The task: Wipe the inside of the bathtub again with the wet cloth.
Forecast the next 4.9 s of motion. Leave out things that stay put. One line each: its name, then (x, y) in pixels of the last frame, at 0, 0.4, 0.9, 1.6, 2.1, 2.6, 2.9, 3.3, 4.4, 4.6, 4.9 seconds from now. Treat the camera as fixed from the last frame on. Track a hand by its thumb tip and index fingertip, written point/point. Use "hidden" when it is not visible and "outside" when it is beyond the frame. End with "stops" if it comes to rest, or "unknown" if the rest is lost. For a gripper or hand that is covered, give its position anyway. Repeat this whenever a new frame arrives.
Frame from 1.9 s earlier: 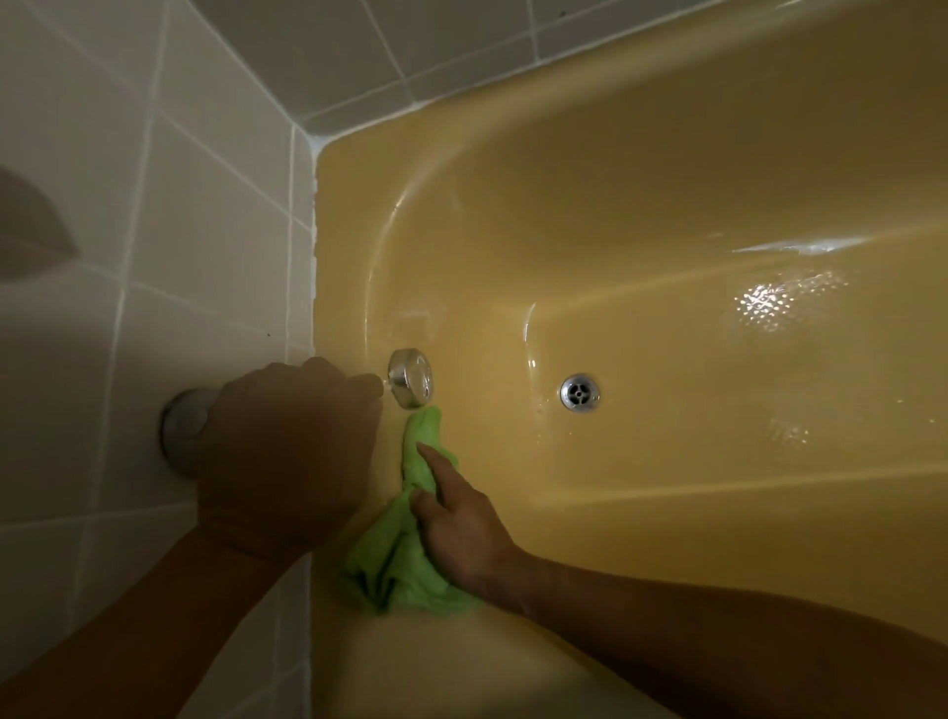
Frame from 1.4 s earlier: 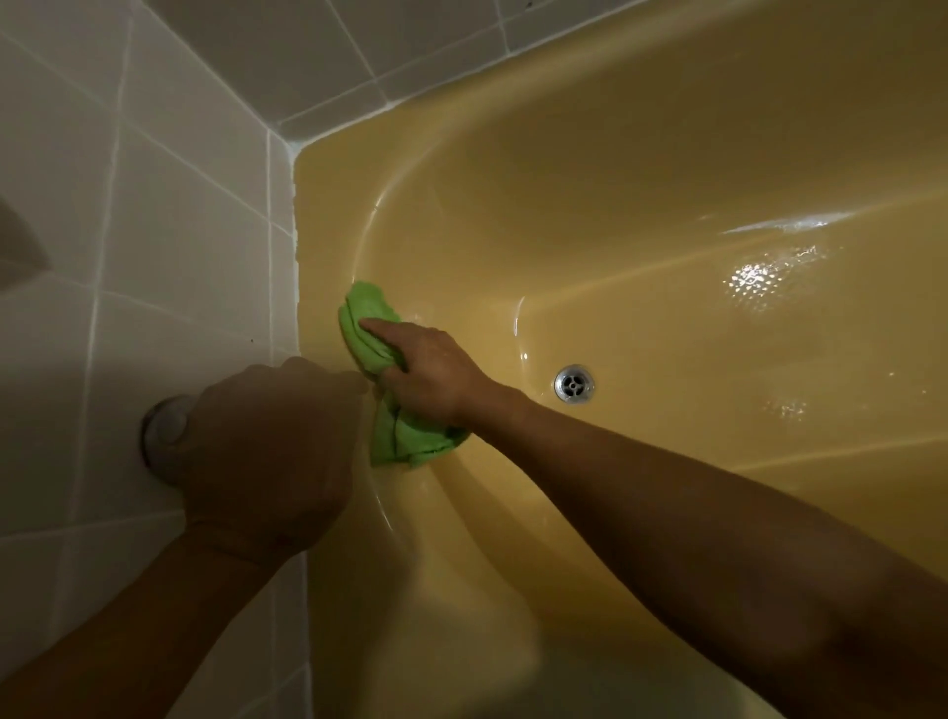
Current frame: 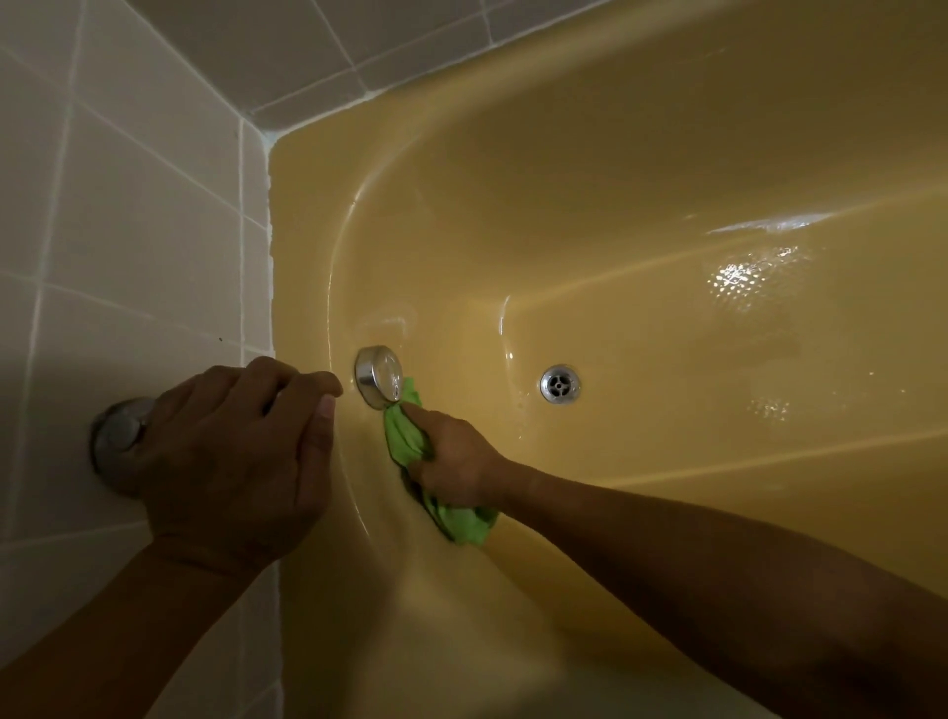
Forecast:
green cleaning cloth: (419, 467) (468, 501) (418, 465) (411, 471) (465, 491) (519, 477) (415, 493) (415, 449) (487, 537) (515, 555) (455, 532)
left hand: (318, 391)/(310, 376) (318, 391)/(308, 379) (317, 388)/(307, 377) (316, 390)/(312, 378) (316, 395)/(313, 378) (344, 428)/(351, 376) (325, 379)/(317, 334) (325, 384)/(323, 336) (393, 415)/(382, 364) (467, 435)/(483, 383) (346, 338)/(335, 307)
right hand: (413, 469)/(408, 399) (478, 530)/(447, 466) (406, 474)/(413, 404) (419, 488)/(401, 414) (459, 503)/(459, 445) (497, 435)/(483, 411) (406, 481)/(403, 418) (423, 461)/(411, 417) (473, 520)/(455, 484) (484, 526)/(470, 481) (439, 507)/(435, 465)

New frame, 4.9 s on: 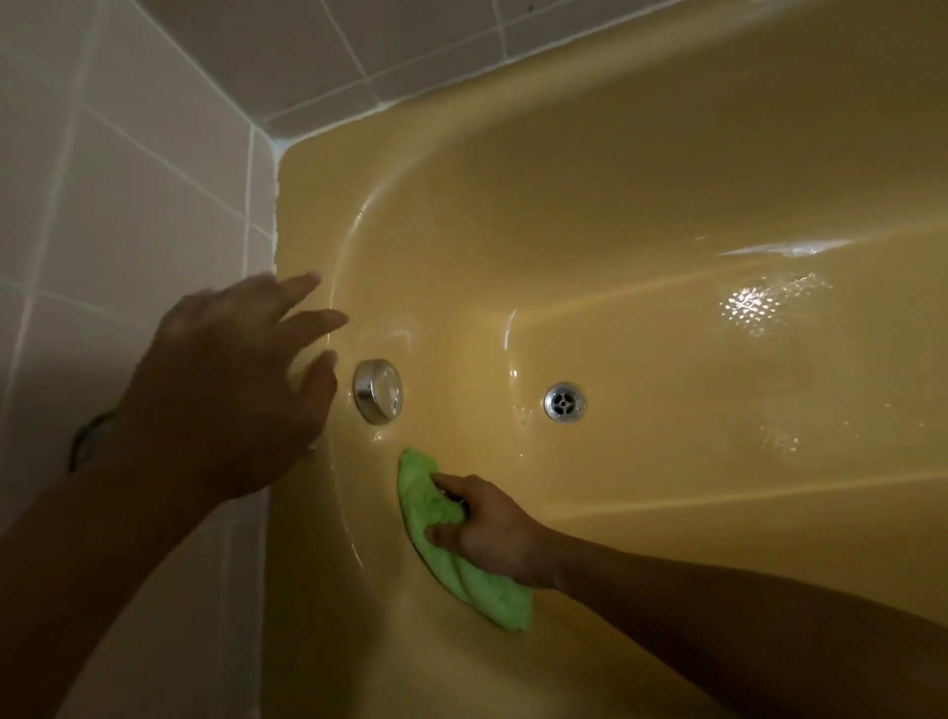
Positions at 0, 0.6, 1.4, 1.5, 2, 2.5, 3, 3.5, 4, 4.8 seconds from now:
green cleaning cloth: (449, 556) (412, 484) (440, 485) (447, 484) (474, 481) (500, 407) (422, 428) (366, 311) (464, 453) (397, 329)
left hand: (341, 355)/(333, 321) (345, 334)/(355, 294) (370, 279)/(334, 203) (374, 274)/(337, 199) (377, 250)/(359, 169) (373, 231)/(363, 163) (370, 227)/(364, 167) (349, 200)/(353, 164) (364, 198)/(353, 151) (356, 189)/(352, 148)
right hand: (433, 529)/(431, 484) (413, 436)/(414, 400) (437, 456)/(433, 419) (445, 460)/(442, 423) (476, 488)/(462, 448) (502, 393)/(507, 366) (433, 415)/(414, 370) (382, 332)/(351, 296) (463, 447)/(459, 406) (409, 334)/(399, 294)

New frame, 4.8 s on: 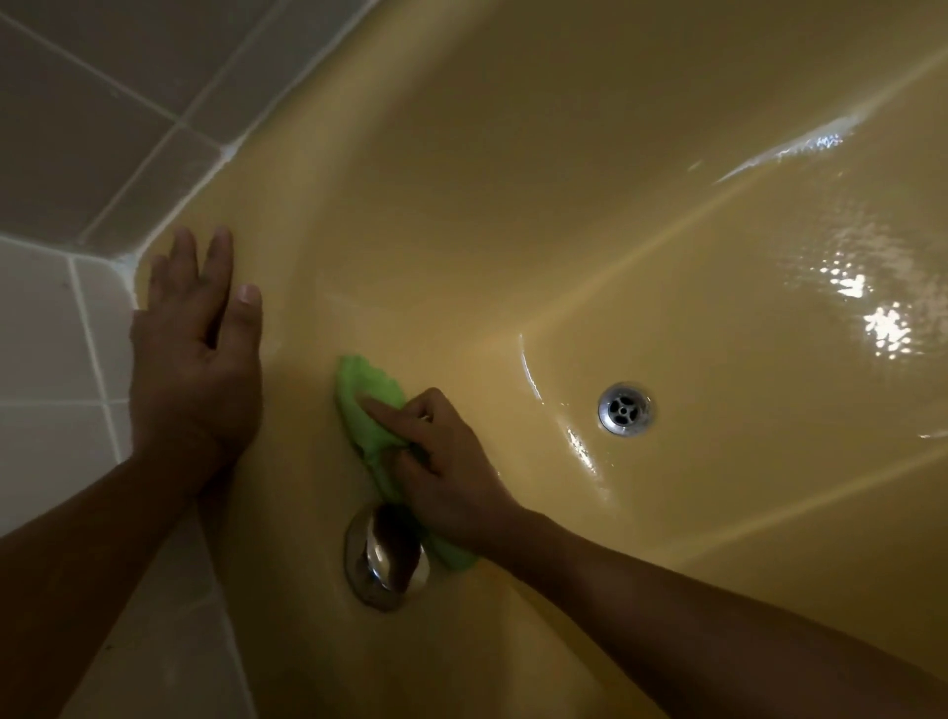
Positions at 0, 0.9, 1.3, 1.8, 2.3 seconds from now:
green cleaning cloth: (382, 445) (349, 307) (491, 183) (427, 361) (483, 227)
left hand: (238, 289)/(211, 230) (226, 285)/(211, 224) (263, 267)/(235, 199) (321, 253)/(274, 154) (327, 224)/(292, 133)
right hand: (400, 447)/(366, 395) (355, 330)/(324, 261) (496, 181)/(560, 119) (429, 364)/(449, 285) (467, 242)/(532, 190)

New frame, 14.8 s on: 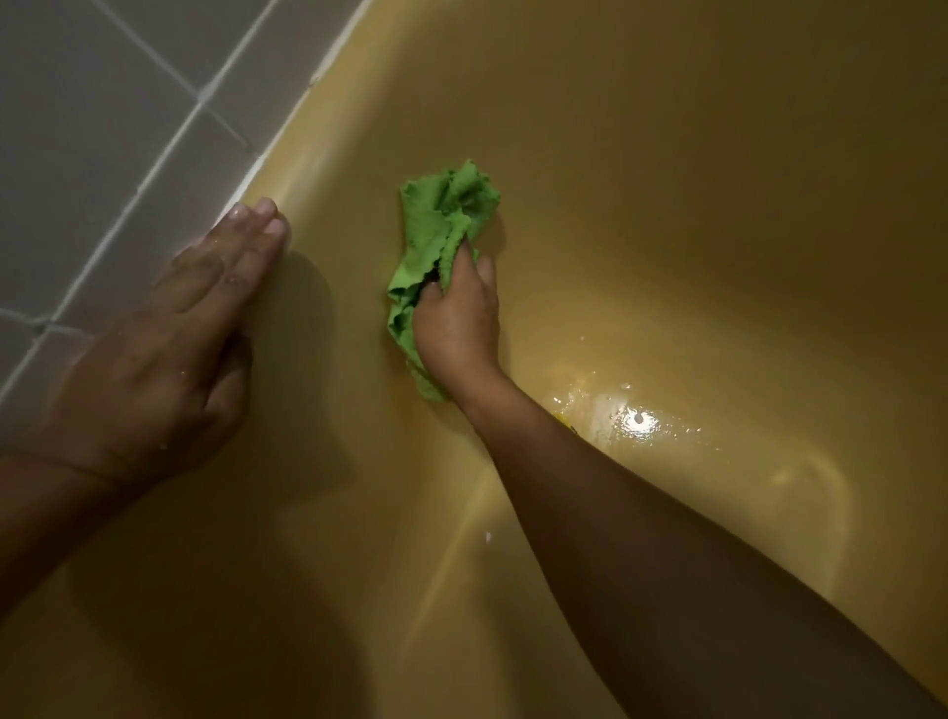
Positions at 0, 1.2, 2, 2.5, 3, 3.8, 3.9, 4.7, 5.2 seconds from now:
green cleaning cloth: (432, 252) (383, 279) (558, 108) (541, 352) (589, 314) (585, 195) (598, 180) (654, 151) (621, 167)
left hand: (249, 347)/(282, 244) (290, 283)/(324, 181) (297, 252)/(344, 132) (305, 240)/(357, 134) (333, 209)/(377, 113) (359, 176)/(384, 96) (364, 171)/(386, 89) (738, 417)/(623, 370) (771, 481)/(655, 426)
right hand: (434, 284)/(447, 236) (376, 320)/(386, 274) (519, 162)/(568, 124) (533, 389)/(555, 341) (597, 321)/(572, 302) (627, 188)/(568, 159) (640, 174)/(570, 137) (680, 128)/(599, 147) (687, 162)/(608, 155)

